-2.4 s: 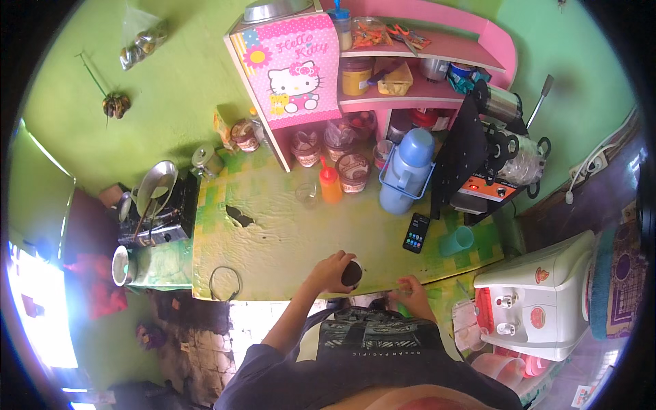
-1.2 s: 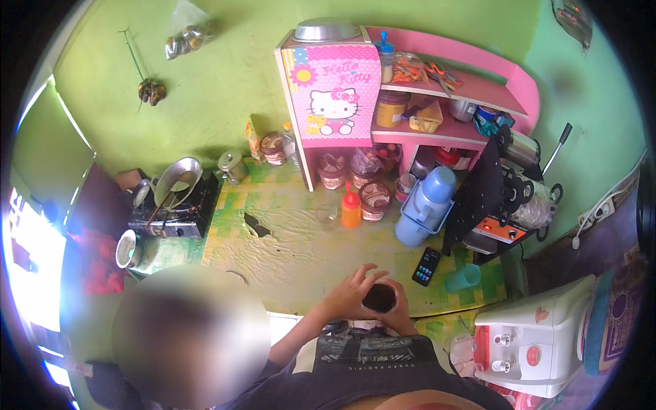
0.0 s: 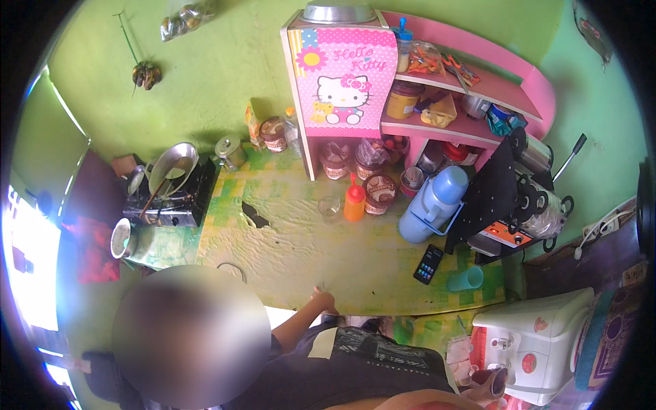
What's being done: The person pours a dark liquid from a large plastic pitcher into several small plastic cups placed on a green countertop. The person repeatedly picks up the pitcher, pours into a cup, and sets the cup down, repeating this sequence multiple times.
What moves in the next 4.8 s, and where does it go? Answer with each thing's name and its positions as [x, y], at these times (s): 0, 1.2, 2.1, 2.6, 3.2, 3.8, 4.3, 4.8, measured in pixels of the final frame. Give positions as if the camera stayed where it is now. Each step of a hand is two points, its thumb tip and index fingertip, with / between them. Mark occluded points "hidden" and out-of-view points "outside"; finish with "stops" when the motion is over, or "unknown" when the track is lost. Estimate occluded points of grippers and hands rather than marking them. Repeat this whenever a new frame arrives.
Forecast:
left hand: [336, 316]/[327, 303] [336, 316]/[327, 302] [332, 316]/[324, 297] [331, 316]/[323, 298] [330, 316]/[319, 294] [349, 301]/[351, 281] [391, 290]/[407, 273] [395, 291]/[406, 267]

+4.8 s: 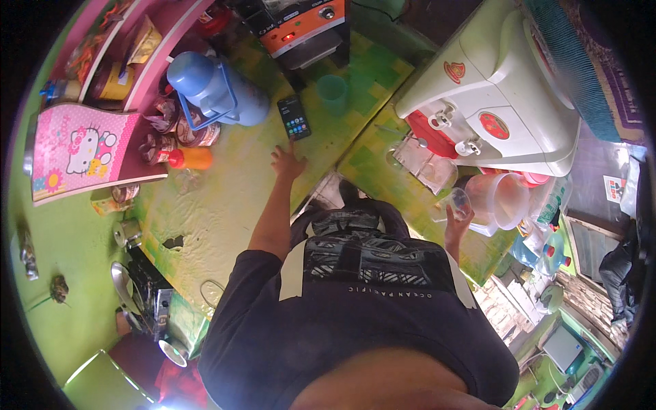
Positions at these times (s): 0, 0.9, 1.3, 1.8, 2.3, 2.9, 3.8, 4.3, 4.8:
clear plastic cup: [451, 205] [453, 197] [433, 212] stops
left hand: [304, 161]/[290, 136] [299, 180]/[292, 157] [295, 158]/[283, 136] [292, 130]/[288, 112] [311, 212]/[318, 195] [306, 177]/[301, 153] [307, 161]/[292, 139] [311, 155]/[295, 136] [302, 150]/[284, 130]
right hand: [446, 206]/[466, 202] [435, 198]/[459, 199] [421, 213]/[446, 211] [424, 232]/[449, 231] [373, 263]/[377, 266] [373, 263]/[375, 269] [422, 264]/[423, 262] [462, 254]/[466, 250] [449, 252]/[453, 248]

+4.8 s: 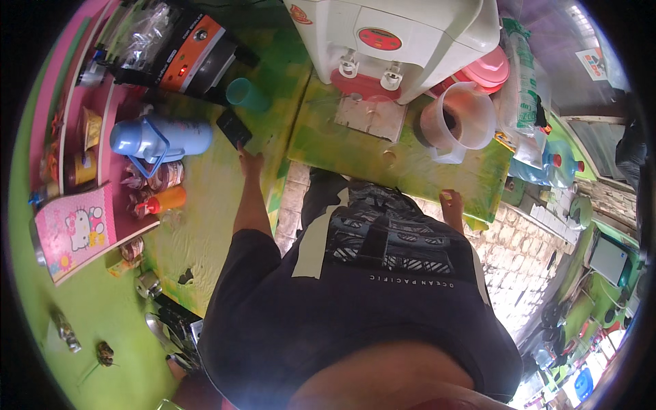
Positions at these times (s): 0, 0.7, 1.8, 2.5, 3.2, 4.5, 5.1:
clear plastic cup: [394, 163] [394, 163] [391, 158] [396, 155] [411, 149] [422, 164] [423, 160]
large translucent plastic pitcher: [458, 121] [458, 121] [459, 120] [465, 127] [484, 165] [495, 195] [502, 193]
left hand: [259, 153]/[236, 143] [258, 154]/[238, 144] [377, 174]/[381, 148] [394, 170]/[396, 137] [410, 169]/[418, 132] [424, 187]/[437, 140] [425, 185]/[435, 136]
right hand: [440, 196]/[443, 191] [436, 195]/[440, 190] [438, 149]/[437, 151] [458, 155]/[454, 161] [496, 196]/[506, 190] [513, 250]/[540, 205] [521, 235]/[547, 217]

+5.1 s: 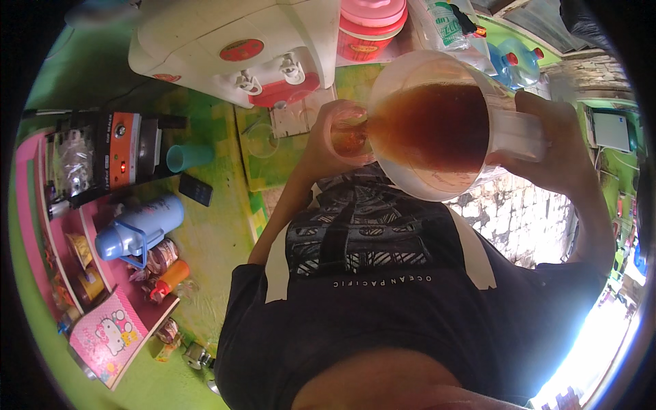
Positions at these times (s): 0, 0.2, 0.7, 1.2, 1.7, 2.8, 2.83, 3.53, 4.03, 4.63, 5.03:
clear plastic cup: [350, 135] [350, 136] [351, 137] [352, 137] [351, 134] [334, 130] [332, 130] [330, 140] [337, 151] [282, 203] [240, 295]
large translucent plastic pitcher: [436, 125] [437, 126] [438, 127] [438, 125] [435, 117] [440, 102] [437, 101] [408, 92] [393, 77] [387, 73] [387, 73]
left hand: [371, 157]/[352, 103] [372, 160]/[352, 105] [372, 161]/[353, 107] [372, 159]/[350, 105] [372, 159]/[349, 105] [356, 149]/[324, 103] [355, 149]/[322, 104] [347, 157]/[315, 117] [355, 167]/[323, 129] [312, 207]/[264, 183] [264, 289]/[225, 283]
right hand: [487, 162]/[511, 122] [491, 166]/[513, 120] [495, 172]/[513, 107] [500, 164]/[531, 119] [494, 166]/[512, 105] [496, 123]/[500, 110] [488, 119]/[493, 107] [426, 118]/[432, 114] [401, 110]/[399, 109] [337, 160]/[331, 128] [261, 293]/[229, 275]

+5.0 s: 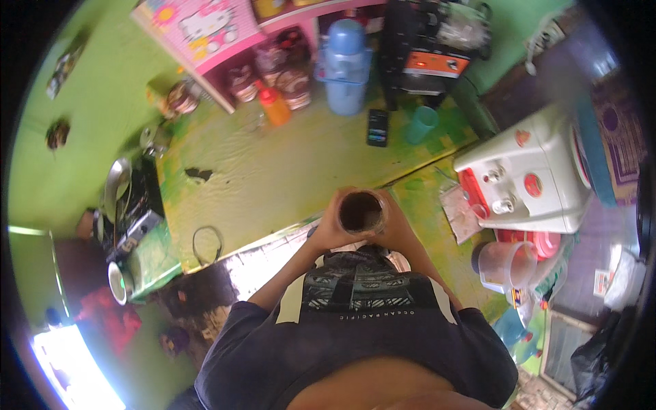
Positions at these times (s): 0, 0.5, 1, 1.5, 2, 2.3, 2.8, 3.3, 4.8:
clear plastic cup: [361, 212] [267, 210] [263, 203] [260, 203] [260, 203] hidden hidden hidden hidden
clear plastic cup: [450, 192] [450, 192] [450, 192] [450, 192] [450, 192] [450, 192] [454, 195] [460, 199] [510, 257]
large translucent plastic pitcher: [504, 265] [504, 265] [504, 265] [504, 265] [504, 265] [504, 265] [507, 264] [508, 261] [519, 288]
left hand: [372, 236]/[358, 190] [283, 220]/[262, 196] [276, 212]/[259, 193] [299, 239]/[290, 231] [397, 214]/[396, 196] [423, 210]/[421, 178] [435, 202]/[428, 182] [436, 205]/[432, 185] [472, 257]/[492, 234]
right hand: [358, 232]/[367, 194] [281, 221]/[273, 195] [276, 211]/[269, 189] [329, 228]/[331, 219] [412, 239]/[415, 233] [470, 267]/[474, 267] [486, 276]/[484, 278] [488, 274]/[484, 273] [509, 315]/[517, 315]

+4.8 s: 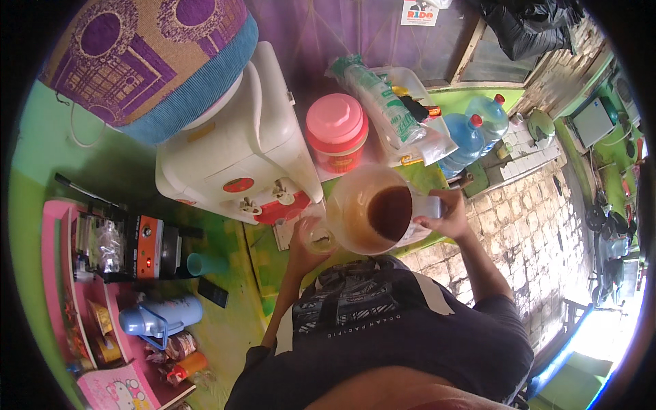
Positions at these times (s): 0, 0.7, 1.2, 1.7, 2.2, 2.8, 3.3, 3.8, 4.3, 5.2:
clear plastic cup: [319, 236] [325, 225] [333, 228] [335, 231] stops
large translucent plastic pitcher: [373, 210] [382, 204] [384, 207] [385, 210] [385, 210] [384, 212] [385, 213] [389, 210] stops
left hand: [334, 248]/[312, 217] [345, 238]/[324, 198] [353, 241]/[337, 199] [357, 242]/[340, 200] [356, 241]/[337, 200] [355, 241]/[336, 202] stops
right hand: [413, 222]/[421, 198] [425, 206]/[439, 180] [420, 210]/[425, 179] [416, 214]/[426, 181] [414, 215]/[430, 183] [414, 216]/[430, 184] [415, 217]/[430, 185] [414, 217]/[426, 182] [419, 210]/[428, 178] [424, 207]/[436, 176]

